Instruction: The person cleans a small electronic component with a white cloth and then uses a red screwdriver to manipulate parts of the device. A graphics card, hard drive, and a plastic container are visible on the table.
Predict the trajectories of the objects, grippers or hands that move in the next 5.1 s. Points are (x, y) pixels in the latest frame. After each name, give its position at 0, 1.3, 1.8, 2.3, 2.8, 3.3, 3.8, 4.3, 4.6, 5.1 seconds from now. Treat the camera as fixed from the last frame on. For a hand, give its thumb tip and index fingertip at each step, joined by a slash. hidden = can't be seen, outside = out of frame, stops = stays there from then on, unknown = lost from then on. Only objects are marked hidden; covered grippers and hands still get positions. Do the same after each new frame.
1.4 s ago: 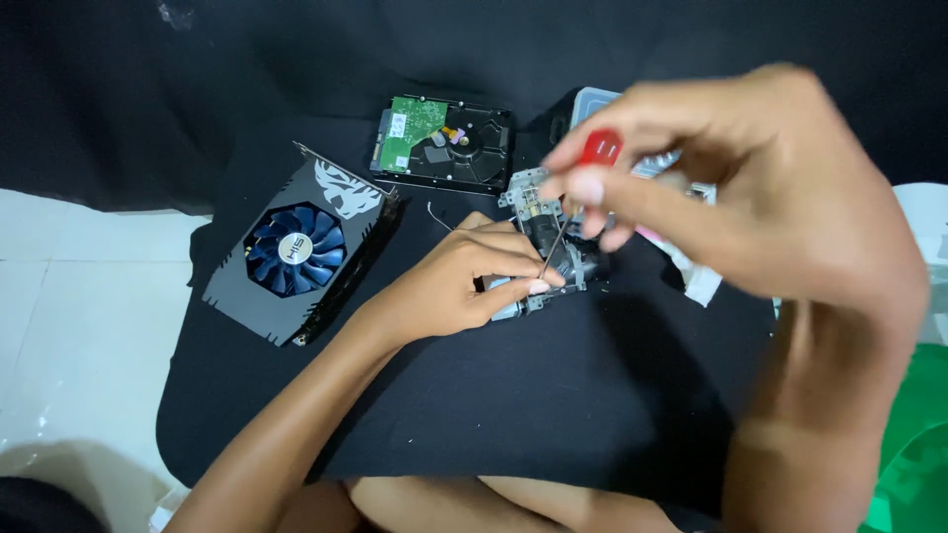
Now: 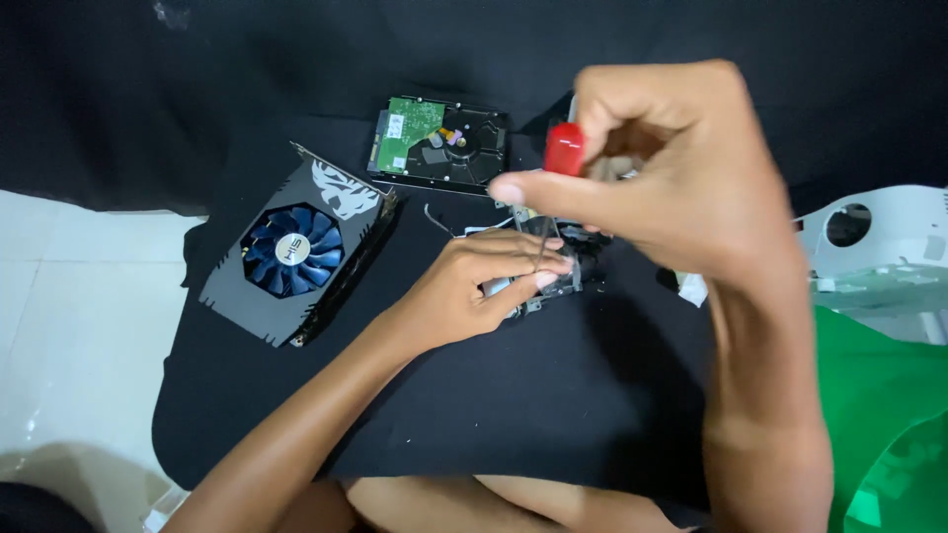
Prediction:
red-handled screwdriver: (561, 163) (578, 167) (583, 164) (571, 188) (579, 179) (581, 173) (586, 159) (554, 189) (555, 205) (590, 187)
right hand: (496, 186)/(594, 196) (527, 190)/(581, 175) (545, 201)/(541, 137) (575, 179)/(517, 111) (552, 161)/(524, 166) (554, 158)/(566, 170) (546, 171)/(566, 181) (524, 212)/(523, 181) (547, 212)/(494, 178) (533, 213)/(553, 209)

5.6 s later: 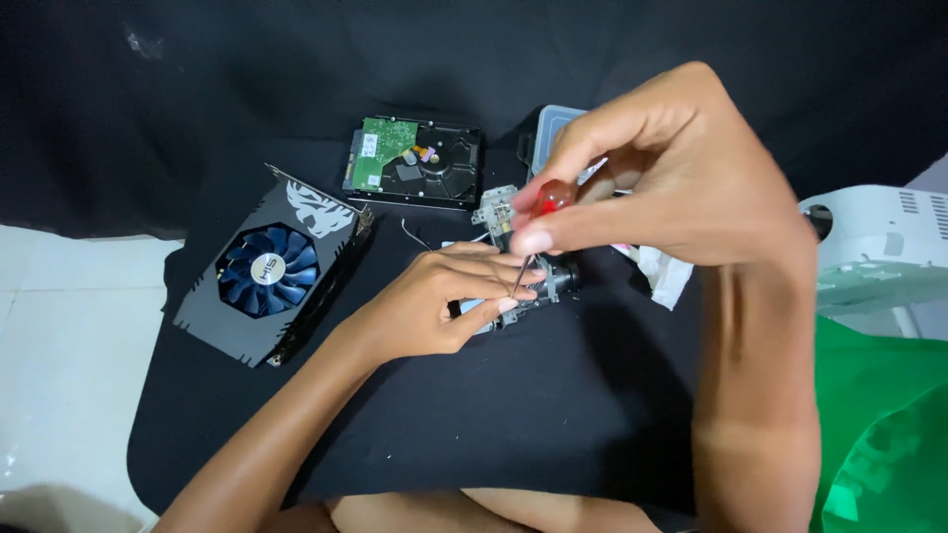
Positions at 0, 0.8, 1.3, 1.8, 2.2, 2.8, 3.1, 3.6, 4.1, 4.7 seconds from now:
red-handled screwdriver: (547, 210) (662, 159) (624, 171) (645, 120) (653, 108) (642, 105) (638, 107) (616, 150) (605, 165) (565, 196)
left hand: (512, 301)/(535, 294) (516, 318)/(539, 292) (515, 317)/(535, 300) (530, 313)/(536, 275) (514, 283)/(521, 277) (511, 281)/(519, 271) (512, 281)/(520, 270) (513, 282)/(523, 269) (516, 286)/(524, 271) (522, 291)/(521, 281)
right hand: (516, 250)/(534, 216) (659, 133)/(666, 163) (620, 133)/(624, 162) (680, 42)/(665, 76) (700, 25)/(675, 56) (683, 23)/(661, 62) (678, 30)/(658, 60) (641, 84)/(627, 92) (612, 135)/(616, 128) (556, 190)/(581, 170)

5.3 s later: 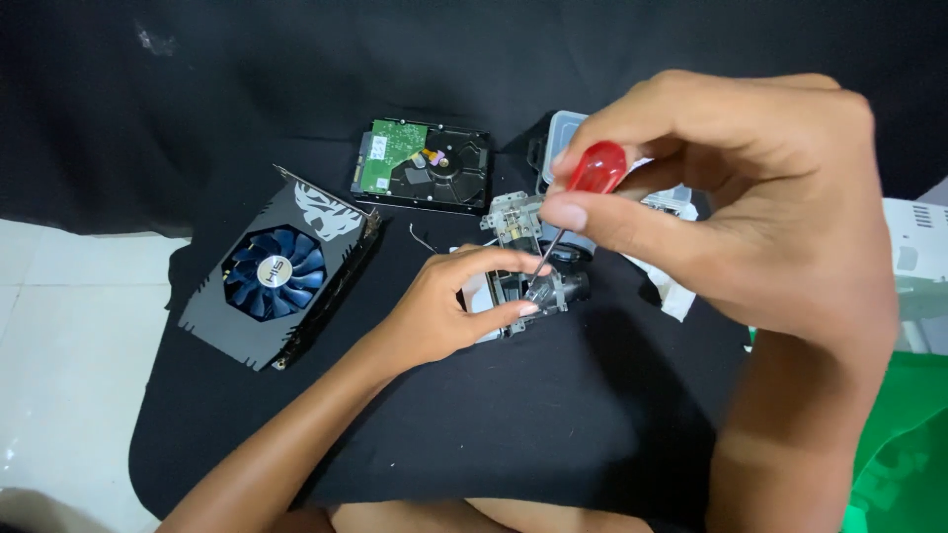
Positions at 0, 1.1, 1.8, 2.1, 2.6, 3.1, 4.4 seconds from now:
red-handled screwdriver: (587, 185) (595, 107) (582, 107) (578, 112) (573, 113) (564, 128) (600, 136)
projector lens assembly: (532, 278) (515, 267) (524, 268) (522, 267) (523, 263) (532, 280) (544, 276)
left hand: (532, 309)/(539, 264) (508, 287)/(512, 232) (506, 301)/(518, 241) (505, 302)/(517, 241) (504, 302)/(516, 240) (549, 219)/(542, 233) (550, 236)/(571, 219)
right hand: (536, 204)/(572, 170) (627, 34)/(618, 66) (588, 53)/(589, 89) (584, 56)/(586, 89) (534, 108)/(589, 115) (501, 111)/(557, 177) (570, 144)/(571, 124)

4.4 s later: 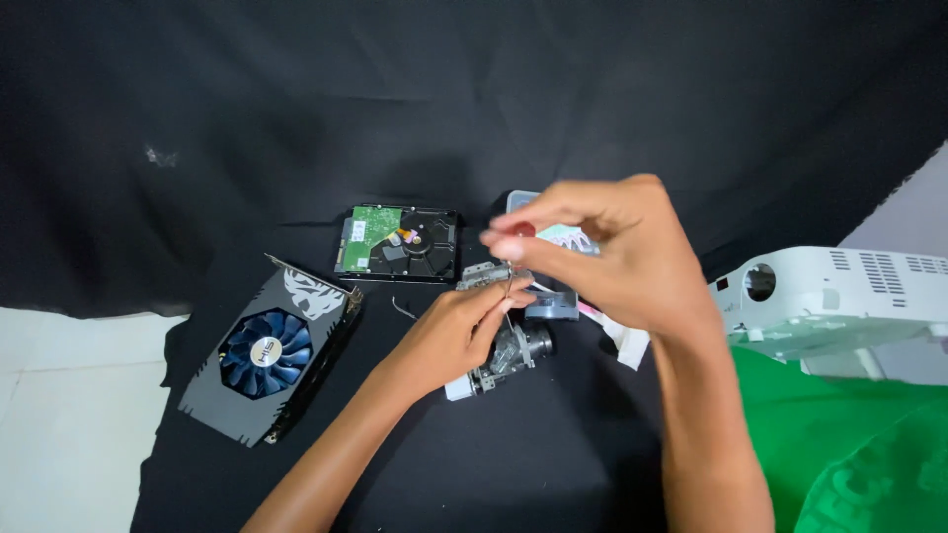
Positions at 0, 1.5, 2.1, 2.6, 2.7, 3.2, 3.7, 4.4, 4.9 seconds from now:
red-handled screwdriver: (520, 241) (530, 214) (527, 227) (519, 240) (521, 229) (525, 237) (527, 252) (534, 231) (558, 264)
projector lens assembly: (505, 341) (500, 345) (498, 352) (492, 352) (495, 353) (497, 351) (498, 351) (499, 346) (504, 364)
left hand: (507, 305)/(526, 289) (501, 300)/(525, 285) (502, 298)/(517, 305) (505, 299)/(521, 305) (504, 297)/(519, 310) (503, 299)/(523, 301) (506, 301)/(527, 298) (513, 297)/(517, 308) (508, 319)/(528, 313)
right hand: (497, 249)/(498, 233) (504, 203)/(498, 201) (510, 280)/(495, 258) (498, 284)/(503, 283) (501, 283)/(500, 275) (501, 282)/(497, 279) (540, 243)/(514, 214) (518, 248)/(499, 191) (538, 259)/(581, 268)

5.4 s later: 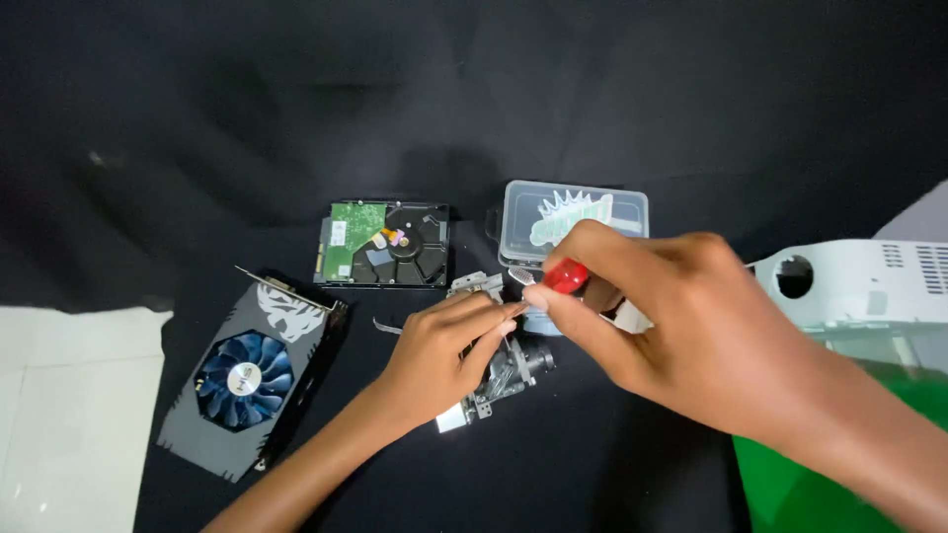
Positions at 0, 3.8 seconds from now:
projector lens assembly: (498, 361) (516, 312)
left hand: (505, 325)/(525, 308) (504, 373)/(495, 292)
right hand: (540, 306)/(563, 283) (619, 233)/(603, 238)

